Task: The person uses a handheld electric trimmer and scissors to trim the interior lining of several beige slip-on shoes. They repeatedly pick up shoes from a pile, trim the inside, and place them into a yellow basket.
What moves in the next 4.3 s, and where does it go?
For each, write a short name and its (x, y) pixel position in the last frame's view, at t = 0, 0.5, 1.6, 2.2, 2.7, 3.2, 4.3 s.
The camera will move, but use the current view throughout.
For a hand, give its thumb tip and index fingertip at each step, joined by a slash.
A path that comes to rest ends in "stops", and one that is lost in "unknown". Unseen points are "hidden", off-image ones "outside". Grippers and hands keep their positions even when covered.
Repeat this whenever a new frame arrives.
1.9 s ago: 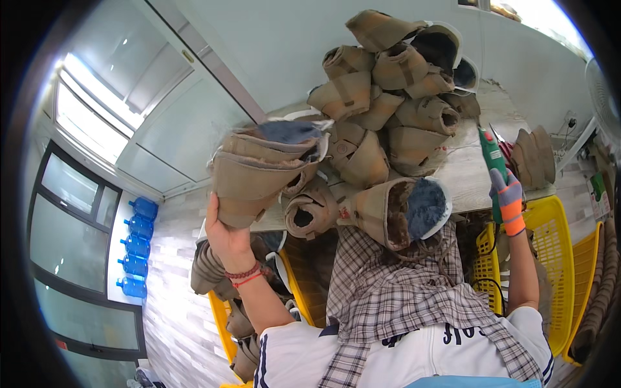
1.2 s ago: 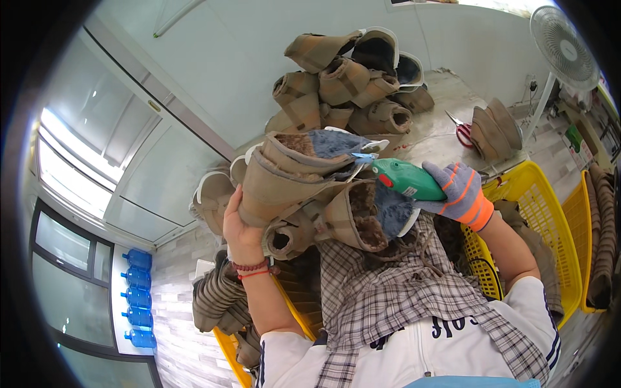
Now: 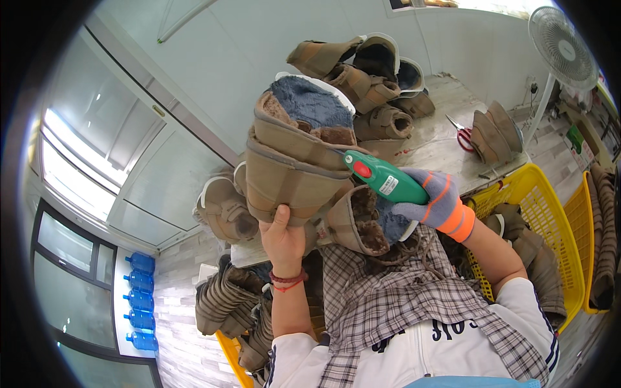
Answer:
green electric trimmer: (386, 179) (384, 167) (415, 150) (425, 148) (397, 170) (405, 184) (398, 156)
beige fur-lined shoe upper: (294, 182) (305, 170) (310, 187) (223, 133) (272, 162) (303, 157) (316, 130)
beige fur-lined shoe upper: (304, 121) (310, 110) (323, 115) (258, 138) stops
left hand: (280, 208)/(268, 182) (319, 212)/(316, 201) (326, 235)/(327, 218) (220, 150)/(214, 152) (222, 167)/(231, 157) (261, 155)/(271, 142) (334, 182)/(332, 163)
right hand: (397, 212)/(399, 173) (391, 201)/(396, 163) (421, 170)/(419, 165) (427, 168)/(430, 159) (407, 197)/(416, 157) (414, 209)/(425, 169) (402, 188)/(408, 154)

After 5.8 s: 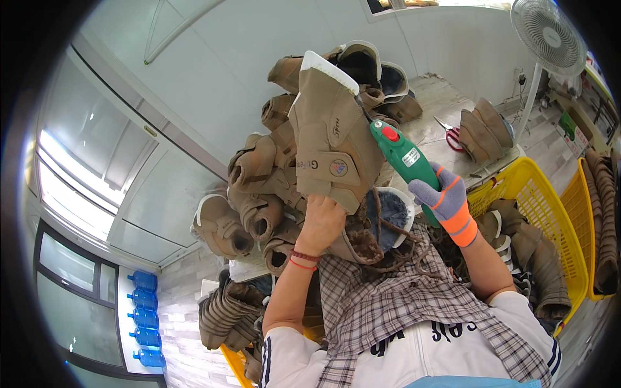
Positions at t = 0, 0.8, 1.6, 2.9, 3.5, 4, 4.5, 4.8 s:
green electric trimmer: (406, 160) (437, 139) (432, 163) (391, 212) (374, 200) (379, 179) (391, 173) (398, 167)
beige fur-lined shoe upper: (330, 141) (244, 118) (248, 172) stops
beige fur-lined shoe upper: (369, 231) (369, 231) (355, 229) (306, 197) (301, 180) (306, 160) (329, 171) (339, 171)
left hand: (342, 208)/(352, 191) (270, 155)/(256, 145) (321, 228)/(327, 225) (268, 207)/(276, 193) (303, 219)/(297, 196) (330, 221)/(332, 208) (345, 232)/(353, 215) (348, 237)/(353, 223)
right hand: (410, 183)/(413, 174) (440, 158)/(438, 153) (434, 181)/(436, 173) (402, 235)/(405, 197) (382, 228)/(383, 190) (387, 211)/(390, 185) (397, 201)/(397, 184) (403, 193)/(405, 179)

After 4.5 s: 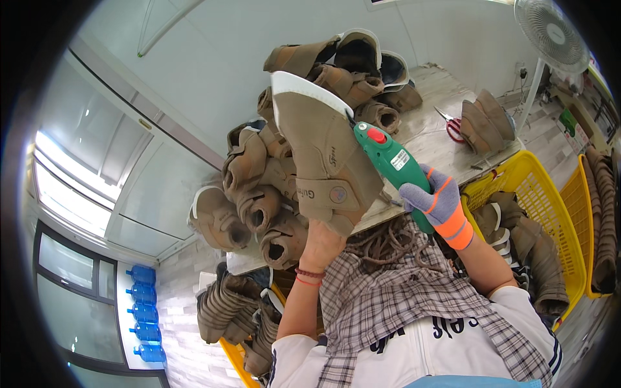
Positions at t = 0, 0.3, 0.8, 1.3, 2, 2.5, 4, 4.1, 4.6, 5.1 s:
green electric trimmer: (393, 163) (400, 157) (399, 164) (390, 147) (402, 145) (405, 137) (516, 167) (515, 167) (487, 149) (412, 176)
beige fur-lined shoe upper: (328, 160) (338, 161) (300, 150) (329, 153) (338, 158) (343, 164) (238, 117) stops
beige fur-lined shoe upper: (476, 130) (476, 130) (476, 130) (476, 130) (476, 130) (476, 130) (435, 118) (428, 119) (404, 149) (297, 166)
left hand: (345, 223)/(353, 206) (347, 229)/(353, 214) (315, 207)/(308, 194) (340, 216)/(335, 204) (348, 224)/(344, 209) (349, 231)/(346, 217) (425, 137)/(425, 136) (417, 144)/(418, 143) (393, 163)/(389, 165) (260, 160)/(271, 152)
right hand: (399, 192)/(399, 174) (406, 183)/(406, 169) (408, 179)/(407, 179) (407, 153)/(402, 170) (418, 151)/(413, 170) (422, 145)/(416, 163) (515, 177)/(508, 183) (514, 177)/(507, 183) (484, 164)/(484, 162) (417, 199)/(427, 166)

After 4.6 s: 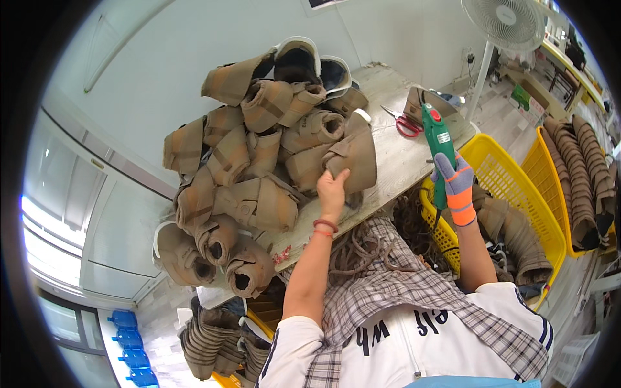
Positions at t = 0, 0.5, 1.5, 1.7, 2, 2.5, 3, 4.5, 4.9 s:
green electric trimmer: (439, 141) (364, 182) (346, 203) (347, 206) (342, 207) (339, 203) (332, 192) (363, 205) (356, 211)
beige fur-lined shoe upper: (353, 155) (241, 194) (239, 203) (240, 201) (251, 197) (248, 188) (263, 176) (183, 150) (183, 150)
beige fur-lined shoe upper: (275, 225) (275, 225) (275, 225) (275, 225) (275, 225) (275, 225) (275, 225) (253, 205) (247, 205)
left hand: (343, 171)/(340, 173) (209, 190)/(218, 180) (202, 200)/(211, 191) (206, 199)/(213, 191) (216, 198)/(225, 188) (227, 209)/(225, 187) (273, 217)/(258, 191) (211, 202)/(224, 191) (208, 205)/(216, 198)
right hand: (437, 156)/(436, 154) (372, 203)/(377, 169) (358, 222)/(360, 185) (357, 225)/(360, 189) (354, 226)/(356, 190) (349, 229)/(350, 192) (343, 221)/(342, 183) (374, 229)/(373, 191) unknown

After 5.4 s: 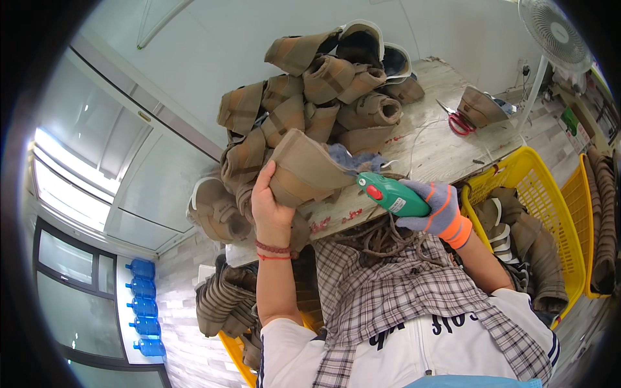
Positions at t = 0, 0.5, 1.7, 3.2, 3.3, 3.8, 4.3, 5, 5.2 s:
green electric trimmer: (393, 195) (434, 162) (502, 161) (387, 185) (386, 187) (387, 190) (383, 178) (382, 162) (387, 154)
beige fur-lined shoe upper: (307, 170) (233, 47) (241, 107) stops
beige fur-lined shoe upper: (481, 108) (481, 108) (482, 98) (284, 176) (284, 177) (301, 171) (306, 146) (309, 128) (313, 124)
left hand: (271, 164)/(282, 153) (237, 71)/(213, 66) (456, 98)/(459, 97) (251, 172)/(262, 164) (252, 173)/(262, 164) (267, 164)/(281, 155) (289, 174)/(281, 147) (333, 183)/(332, 169) (336, 187)/(340, 170)
right hand: (399, 223)/(404, 183) (432, 189)/(440, 164) (493, 173)/(496, 169) (397, 205)/(402, 170) (395, 207)/(399, 172) (395, 211)/(402, 175) (387, 207)/(393, 169) (385, 192)/(392, 156) (390, 186)/(396, 157)

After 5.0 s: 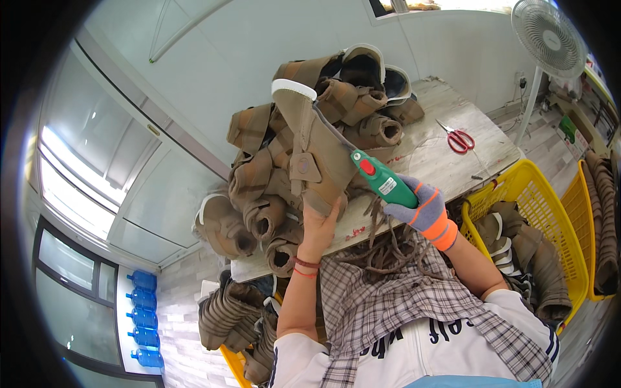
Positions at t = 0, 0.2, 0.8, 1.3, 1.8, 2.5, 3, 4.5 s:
green electric trimmer: (383, 181) (388, 174) (418, 174) (455, 163) (424, 188) (477, 150) (480, 127) (465, 138)
beige fur-lined shoe upper: (315, 150) (318, 147) (337, 166) (376, 191) (372, 185) (394, 221) (300, 231) (268, 240)
bunch of brown lining scraps: (386, 250) (386, 250) (386, 250) (386, 250) (386, 250) (386, 250) (386, 250) (409, 256)
left hand: (337, 202)/(336, 188) (340, 206)/(344, 189) (353, 219)/(355, 206) (366, 230)/(368, 223) (375, 232)/(375, 222) (383, 255)/(381, 247) (259, 279)/(257, 256) (245, 293)/(242, 277)
right hand: (386, 210)/(393, 176) (390, 204)/(396, 177) (419, 194)/(422, 183) (452, 170)/(455, 180) (427, 201)/(427, 203) (471, 146)/(474, 158) (481, 136)/(490, 132) (399, 251)/(394, 246)

